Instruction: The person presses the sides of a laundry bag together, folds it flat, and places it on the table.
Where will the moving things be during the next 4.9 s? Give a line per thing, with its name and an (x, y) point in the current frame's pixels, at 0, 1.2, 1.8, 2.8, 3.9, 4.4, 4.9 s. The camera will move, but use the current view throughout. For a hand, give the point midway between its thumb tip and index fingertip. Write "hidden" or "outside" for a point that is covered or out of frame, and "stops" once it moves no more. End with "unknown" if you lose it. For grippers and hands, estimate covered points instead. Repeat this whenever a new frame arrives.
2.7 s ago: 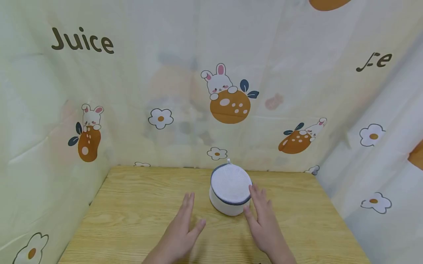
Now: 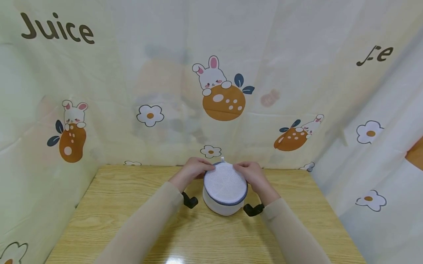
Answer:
left hand: (222, 166) (223, 172) (221, 174) (219, 182) (218, 185) (218, 191) (219, 192)
right hand: (240, 165) (240, 169) (242, 170) (244, 183) (246, 185) (247, 193) (246, 194)

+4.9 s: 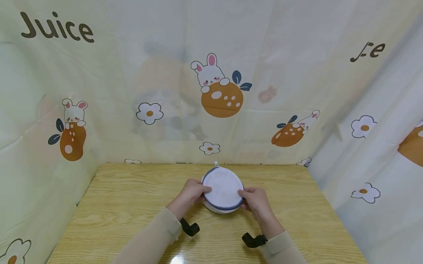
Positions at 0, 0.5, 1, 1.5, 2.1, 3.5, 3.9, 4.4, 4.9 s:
left hand: (218, 187) (219, 187) (219, 186) (221, 195) (220, 195) (214, 192) (205, 178) (225, 177) (227, 180)
right hand: (245, 189) (244, 189) (247, 187) (246, 197) (241, 198) (246, 203) (262, 194) (238, 180) (231, 183)

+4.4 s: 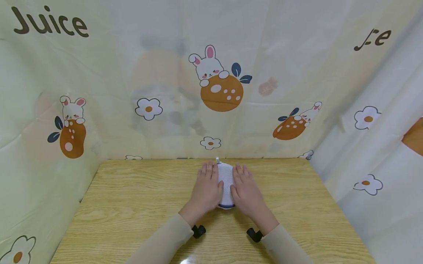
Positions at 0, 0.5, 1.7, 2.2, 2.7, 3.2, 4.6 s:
left hand: (226, 171) (228, 175) (227, 179) stops
right hand: (239, 174) (232, 177) (230, 180) stops

